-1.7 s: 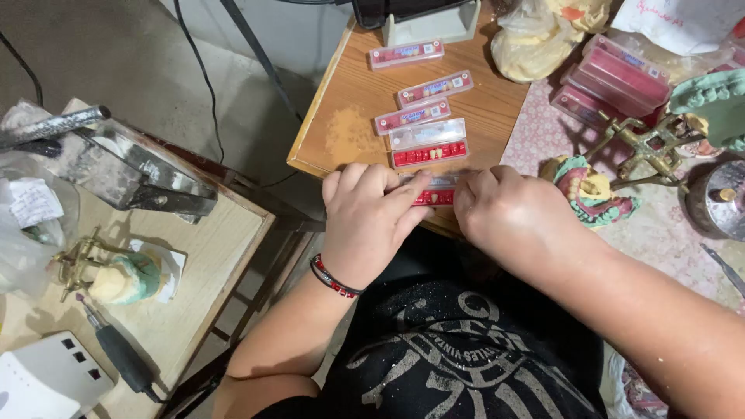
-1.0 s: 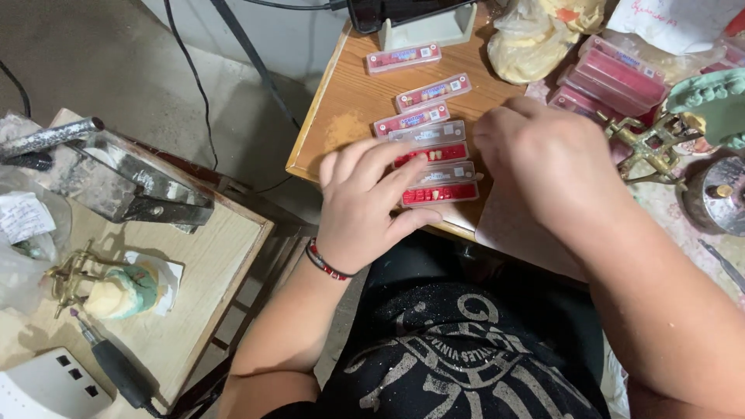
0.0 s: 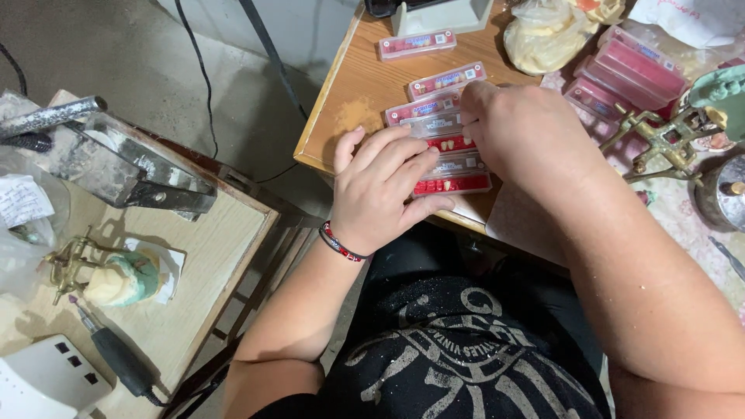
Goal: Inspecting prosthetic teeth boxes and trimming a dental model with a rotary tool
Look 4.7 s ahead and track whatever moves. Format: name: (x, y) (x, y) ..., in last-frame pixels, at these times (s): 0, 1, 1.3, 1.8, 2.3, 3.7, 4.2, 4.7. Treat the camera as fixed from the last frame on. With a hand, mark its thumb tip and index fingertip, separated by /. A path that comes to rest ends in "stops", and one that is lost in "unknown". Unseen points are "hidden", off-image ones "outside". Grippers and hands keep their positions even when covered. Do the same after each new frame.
clear teeth box with red insert: (452, 173) (454, 172) (447, 175) (438, 184) (438, 188) (439, 189) (440, 189) (454, 186)
left hand: (459, 199)/(434, 159) (463, 196)/(435, 159) (457, 210)/(432, 181) (446, 199)/(427, 200) (444, 205)/(435, 198) stops
right hand: (470, 120)/(475, 111) (480, 127)/(481, 131) (460, 166)/(461, 168) (466, 182)/(469, 189) (473, 183)/(477, 189) (452, 198)/(460, 191) (464, 202)/(458, 192) (444, 144)/(450, 124)

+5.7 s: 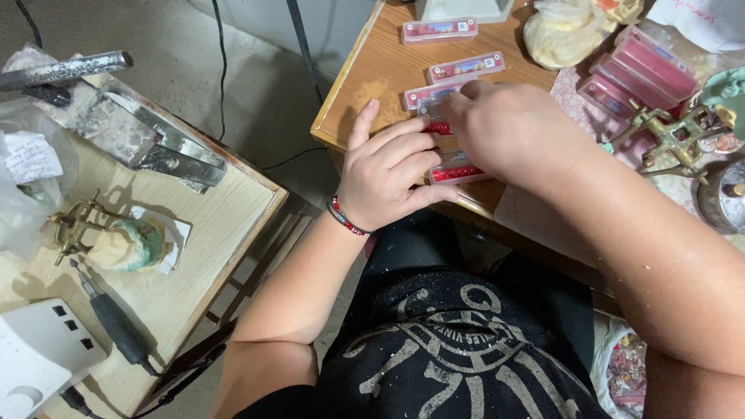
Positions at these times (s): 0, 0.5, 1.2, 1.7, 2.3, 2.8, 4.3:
clear teeth box with red insert: (459, 166) (471, 164) (564, 283) hidden hidden hidden hidden
clear teeth box with red insert: (440, 120) (452, 121) (471, 119) (477, 112) (466, 120) (459, 123) (470, 123)
left hand: (463, 191)/(434, 164) (464, 190)/(436, 166) (457, 144)/(456, 136) (475, 136)/(469, 126) (466, 141)/(461, 142) (448, 145)/(448, 150) (449, 130)/(438, 129)
right hand: (459, 129)/(456, 110) (504, 113)/(503, 120) (583, 319)/(583, 304) unknown

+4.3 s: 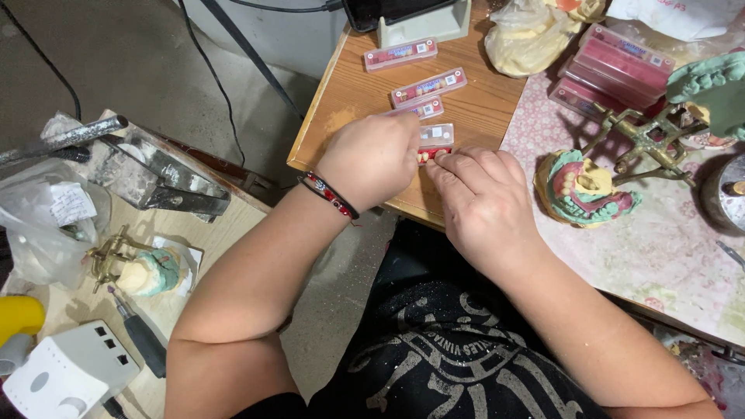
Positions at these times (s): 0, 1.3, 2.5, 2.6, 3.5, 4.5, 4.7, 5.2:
clear teeth box with red insert: (400, 54) (400, 53) (421, 196) (421, 195) (427, 191) stops
left hand: (414, 150)/(406, 150) (350, 67)/(366, 50) (420, 211)/(410, 190) (419, 210)/(409, 190) (425, 217)/(414, 178) (417, 210)/(418, 202) (417, 210)/(416, 204) (414, 210)/(413, 206)
right hand: (439, 175)/(428, 172) (442, 175)/(434, 165) (449, 200)/(448, 185) (448, 197)/(448, 184) (456, 183)/(471, 170) (472, 205)/(475, 205) (476, 198)/(478, 200) (476, 199)/(476, 204)

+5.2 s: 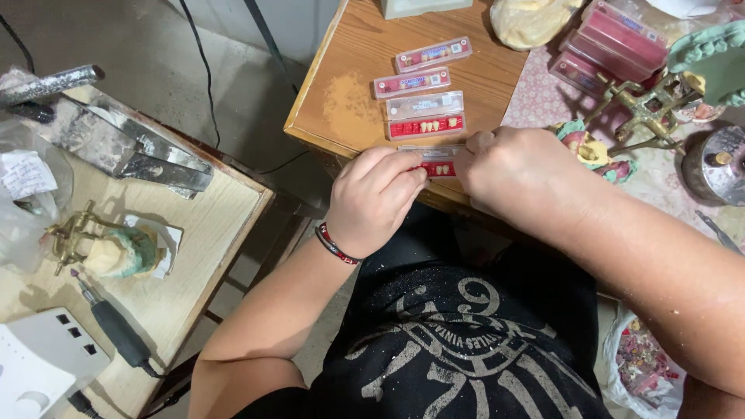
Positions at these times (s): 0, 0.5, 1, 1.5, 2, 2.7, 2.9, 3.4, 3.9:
left hand: (426, 175)/(425, 172) (427, 173)/(423, 172) (424, 173)/(423, 173) (426, 172)/(422, 175) (430, 171)/(422, 175) (439, 178)/(421, 140) (439, 179)/(421, 143) (440, 180)/(419, 152) (439, 183)/(419, 171)
right hand: (483, 168)/(482, 173) (472, 173)/(466, 165) (470, 177)/(478, 165) (469, 180)/(477, 160) (468, 153)/(477, 152) (448, 123)/(456, 116) (445, 117)/(454, 112) (451, 110)/(454, 109) (491, 138)/(493, 137)

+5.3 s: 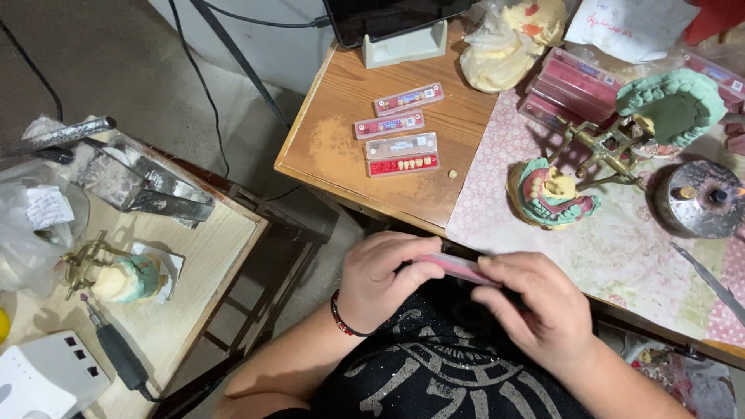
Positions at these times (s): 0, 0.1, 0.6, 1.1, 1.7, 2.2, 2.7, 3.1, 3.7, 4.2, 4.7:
clear teeth box with red insert: (402, 155) (402, 155) (402, 155) (402, 155) (402, 155) (400, 163) (398, 179) (398, 181) (393, 192) (405, 223) (410, 212)
clear teeth box with red insert: (458, 269) (463, 270) (586, 340) hidden hidden hidden hidden hidden hidden hidden hidden
left hand: (441, 269)/(438, 247) (456, 285)/(450, 254) (509, 337)/(519, 293) (352, 157)/(351, 149) (398, 194)/(371, 130) (395, 194)/(380, 145) (386, 193)/(386, 181) (381, 189)/(380, 189) (383, 214)/(376, 191) (377, 145)/(359, 110) (376, 146)/(361, 103)
right hand: (476, 298)/(483, 262) (489, 289)/(495, 263) (607, 361)/(616, 342) unknown

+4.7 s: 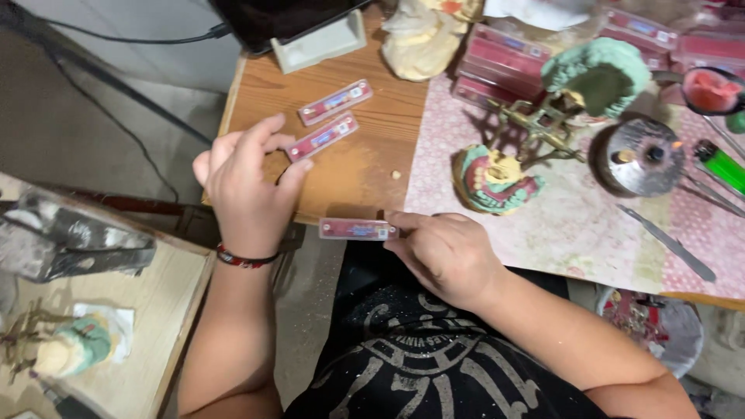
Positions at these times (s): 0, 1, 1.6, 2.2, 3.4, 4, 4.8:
clear teeth box with red insert: (359, 229) (406, 239) (650, 287) (735, 302) hidden hidden hidden
clear teeth box with red insert: (321, 137) (382, 214) (643, 240) outside (633, 227) (637, 243) (667, 250)
left hand: (312, 162)/(282, 121) (366, 239)/(351, 201) (635, 278)/(639, 267) (743, 294)/(744, 278) (624, 259)/(623, 242) (625, 270)/(627, 257) (672, 273)/(676, 256)
right hand: (387, 239)/(413, 255) (451, 249)/(444, 224) (676, 310)/outside (738, 313)/outside outside outside (740, 288)/(740, 239)

